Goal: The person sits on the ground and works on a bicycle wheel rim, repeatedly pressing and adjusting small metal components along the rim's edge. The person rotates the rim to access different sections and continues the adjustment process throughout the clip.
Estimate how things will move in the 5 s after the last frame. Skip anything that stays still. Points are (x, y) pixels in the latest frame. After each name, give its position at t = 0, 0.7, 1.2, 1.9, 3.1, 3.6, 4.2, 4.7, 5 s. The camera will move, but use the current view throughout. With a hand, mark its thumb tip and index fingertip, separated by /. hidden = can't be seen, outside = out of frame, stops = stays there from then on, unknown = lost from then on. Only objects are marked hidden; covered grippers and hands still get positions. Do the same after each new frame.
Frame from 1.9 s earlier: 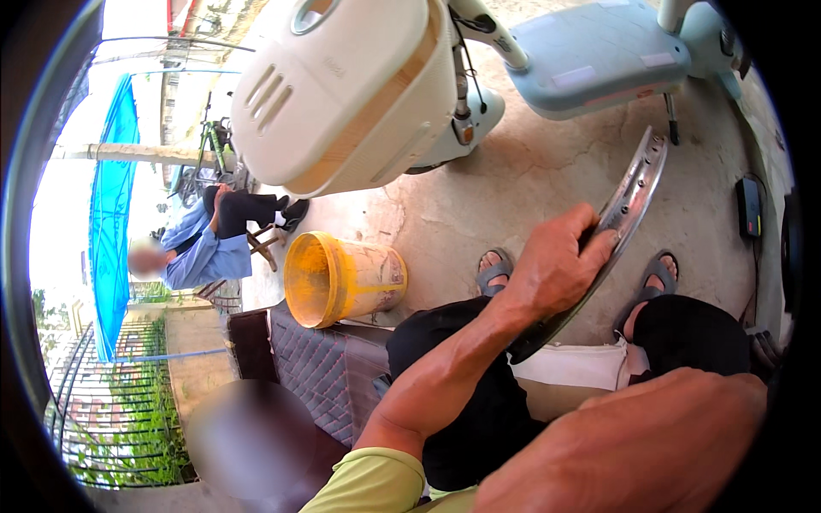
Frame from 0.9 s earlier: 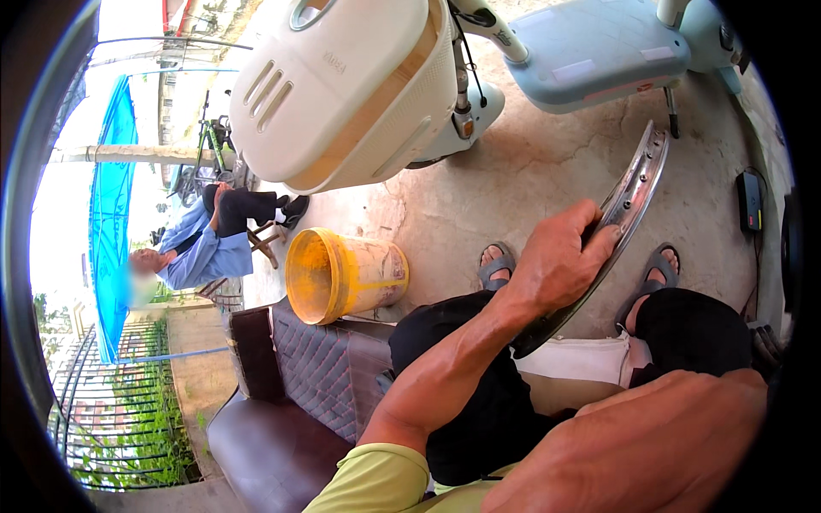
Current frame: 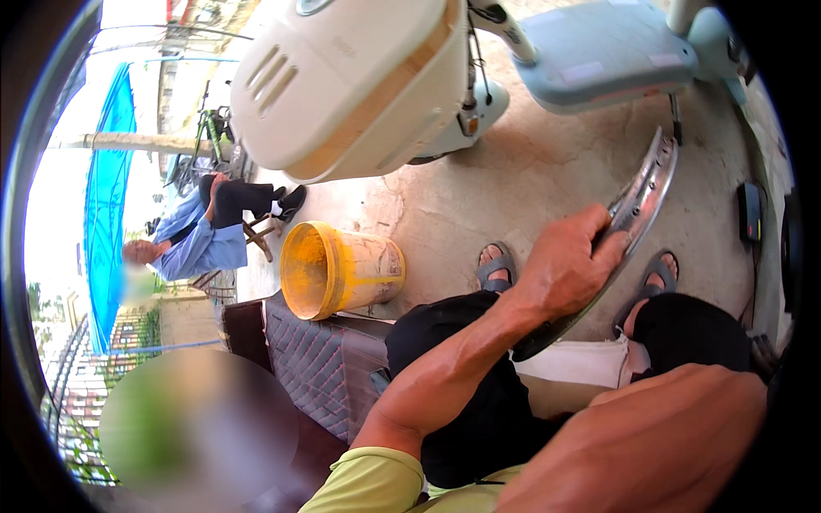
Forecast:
silver spoked wheel rim: (616, 246) (614, 247) (609, 258) (609, 240) (602, 241) (597, 234) (593, 239) (591, 240) (611, 234)
small metal spoke wrench: hidden hidden hidden hidden (629, 247) (628, 219) (611, 227) (610, 232) (628, 249)
left hand: (621, 239)/(603, 237) (620, 241)/(605, 240) (606, 235)/(599, 239) (595, 225)/(581, 234) (599, 244)/(582, 238) (600, 226)/(591, 209) (589, 223)/(581, 189) (590, 220)/(582, 195) (612, 227)/(605, 208)
right hand: outside/(502, 505) (597, 386)/(571, 355) (627, 194)/(608, 191) (623, 188)/(619, 184) (615, 247)/(611, 238) (616, 221)/(609, 212) (595, 221)/(586, 208) (593, 227)/(584, 212) (610, 245)/(603, 229)

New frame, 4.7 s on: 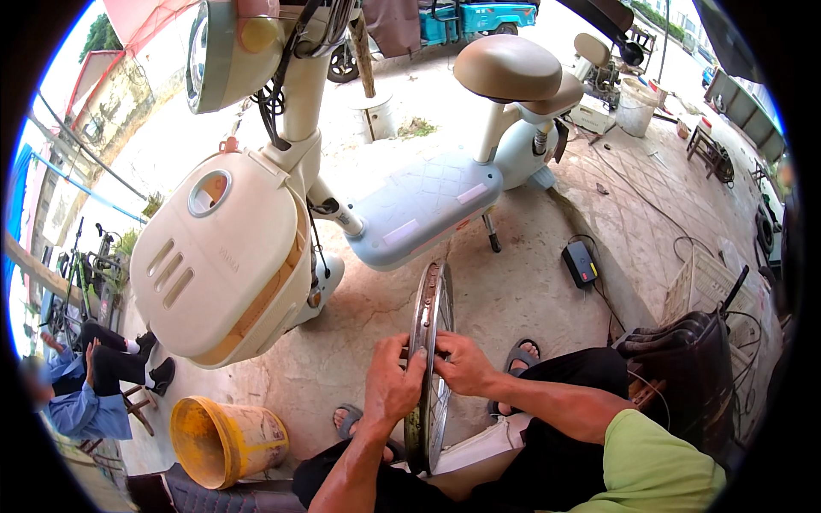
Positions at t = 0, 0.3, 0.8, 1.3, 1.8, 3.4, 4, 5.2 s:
silver spoked wheel rim: (428, 366) (442, 356) (441, 355) (441, 360) (441, 354) (438, 359) stops
small metal spoke wrench: (441, 354) (459, 360) (449, 365) (444, 374) (446, 366) (445, 363) (451, 340) (446, 343)
left hand: (422, 353)/(412, 337) (441, 351)/(432, 340) (429, 352)/(425, 343) (424, 357)/(423, 351) (428, 349)/(424, 343) (425, 351)/(421, 347) (421, 352)/(416, 346) (419, 350)/(412, 326)
right hand: (427, 356)/(417, 349) (444, 363)/(435, 355) (441, 368)/(432, 359) (432, 378)/(421, 365) (435, 372)/(426, 358) (435, 367)/(428, 353) (439, 344)/(438, 336) (432, 345)/(428, 339)

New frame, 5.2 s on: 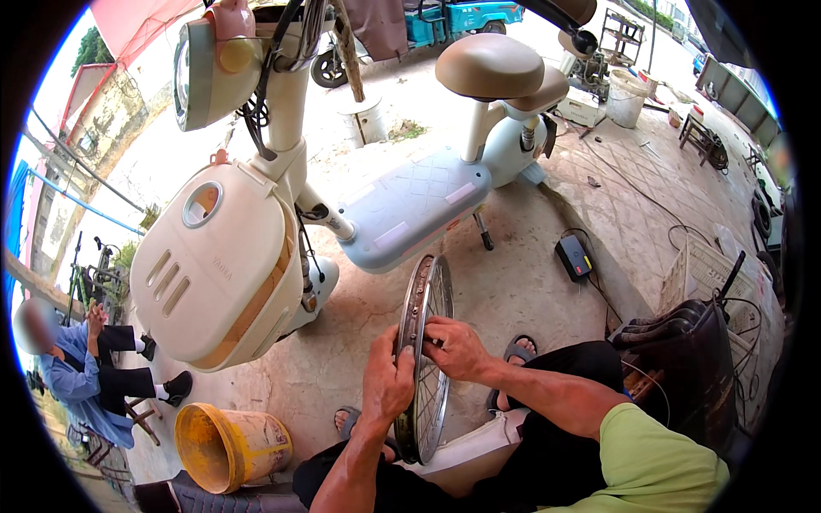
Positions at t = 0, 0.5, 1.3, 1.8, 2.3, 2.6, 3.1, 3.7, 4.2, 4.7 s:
small metal spoke wrench: (435, 341) (438, 340) (439, 338) (437, 342) (438, 342) (435, 344) (436, 350) (442, 359) (451, 333) (437, 337)
left hand: (408, 349)/(401, 326) (412, 351)/(402, 327) (413, 345)/(405, 322) (411, 348)/(404, 326) (412, 348)/(406, 326) (411, 349)/(403, 329) (412, 347)/(406, 332) (421, 350)/(413, 339) (423, 355)/(416, 344) (410, 357)/(398, 326)
right hand: (421, 344)/(417, 338) (427, 344)/(418, 337) (428, 339)/(419, 333) (424, 343)/(417, 337) (424, 343)/(416, 338) (423, 347)/(415, 340) (424, 354)/(416, 346) (432, 363)/(424, 353) (433, 336)/(428, 334) (421, 340)/(411, 330)

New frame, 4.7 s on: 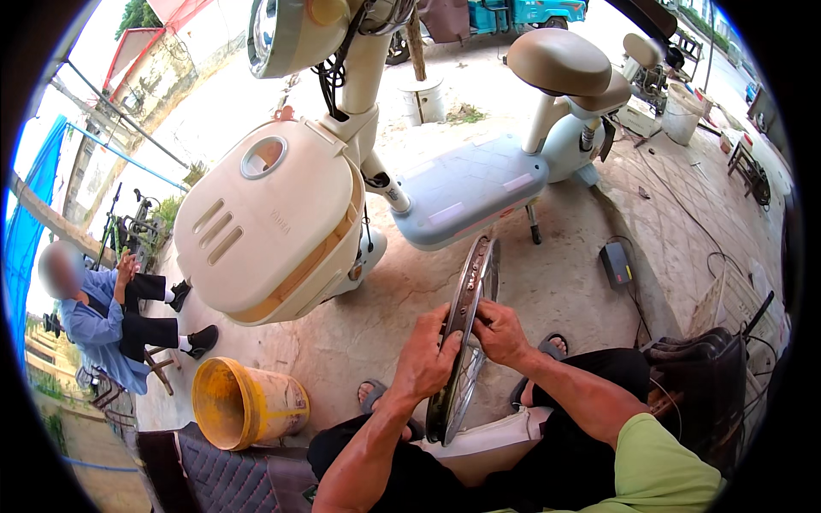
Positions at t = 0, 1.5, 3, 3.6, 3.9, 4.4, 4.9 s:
small metal spoke wrench: (484, 319) (482, 316) (476, 317) (472, 326) (480, 338) (488, 321) (490, 312)
right hand: (467, 320)/(459, 309) (468, 314)/(462, 309) (465, 319)/(461, 315) (462, 326)/(461, 323) (471, 339)/(467, 332) (479, 326)/(474, 311) (475, 310)/(468, 307)

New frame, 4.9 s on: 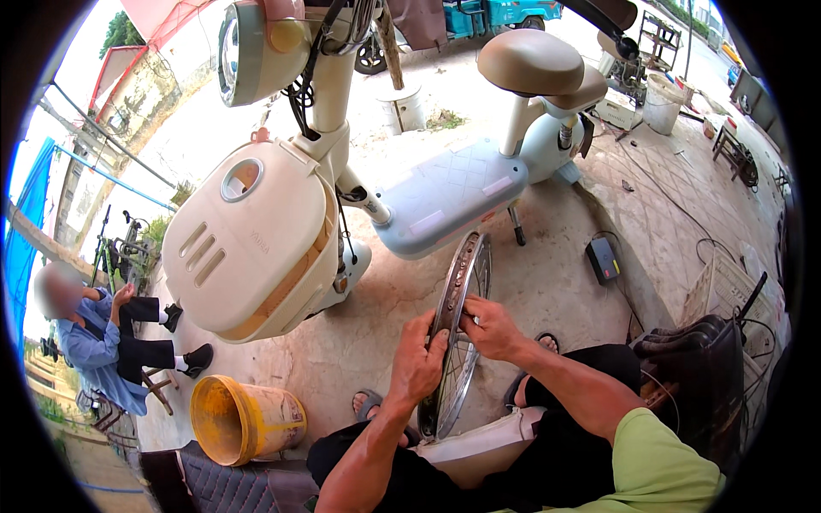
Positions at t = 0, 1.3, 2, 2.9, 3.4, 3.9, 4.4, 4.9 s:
silver spoked wheel rim: (457, 333) (453, 344) (452, 347) (451, 353) (450, 354) (448, 353) (450, 351) (444, 355)
small metal spoke wrench: (472, 318) (465, 323) (464, 323) (464, 322) (464, 328) (461, 352) (467, 323) (458, 337)
right hand: (457, 317)/(450, 314) (452, 323)/(448, 319) (451, 324)/(452, 320) (452, 322)/(447, 317) (451, 326)/(450, 321) (454, 353)/(447, 344) (453, 325)/(449, 321) (446, 339)/(444, 330)

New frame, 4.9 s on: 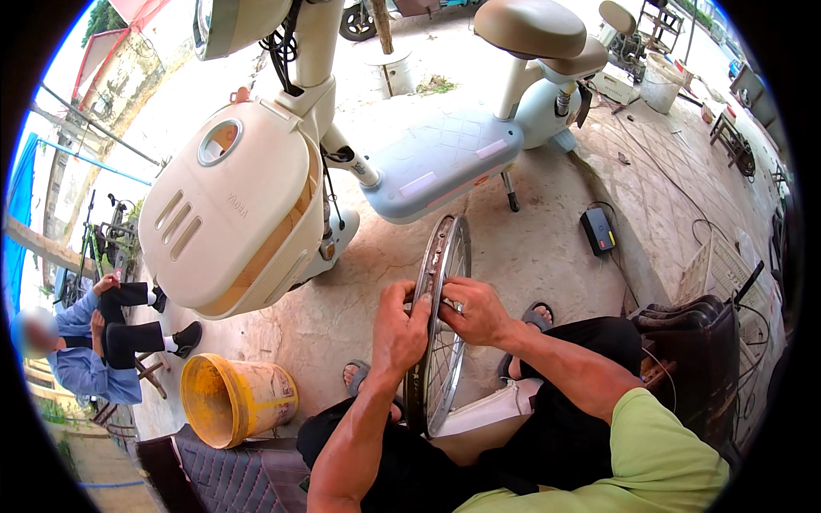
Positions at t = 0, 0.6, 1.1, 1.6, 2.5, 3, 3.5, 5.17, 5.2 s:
silver spoked wheel rim: (437, 324) (442, 323) (448, 313) (449, 307) (445, 306) (445, 306) (443, 309) (445, 319) (446, 319)
small metal spoke wrench: (453, 305) (458, 283) (463, 300) (466, 317) (464, 284) (460, 290) (457, 298) (462, 304) (464, 306)
left hand: (426, 297)/(418, 289) (428, 296)/(422, 289) (440, 307)/(431, 300) (439, 309)/(426, 293) (435, 300)/(427, 286) (431, 301)/(424, 290) (429, 294)/(423, 283) (436, 298)/(427, 285) (438, 299)/(428, 287)
right hand: (440, 307)/(438, 298) (440, 281)/(435, 281) (446, 300)/(442, 293) (449, 318)/(444, 310) (450, 284)/(449, 277) (448, 288)/(440, 283) (441, 300)/(437, 292) (447, 302)/(438, 294) (449, 305)/(439, 296)

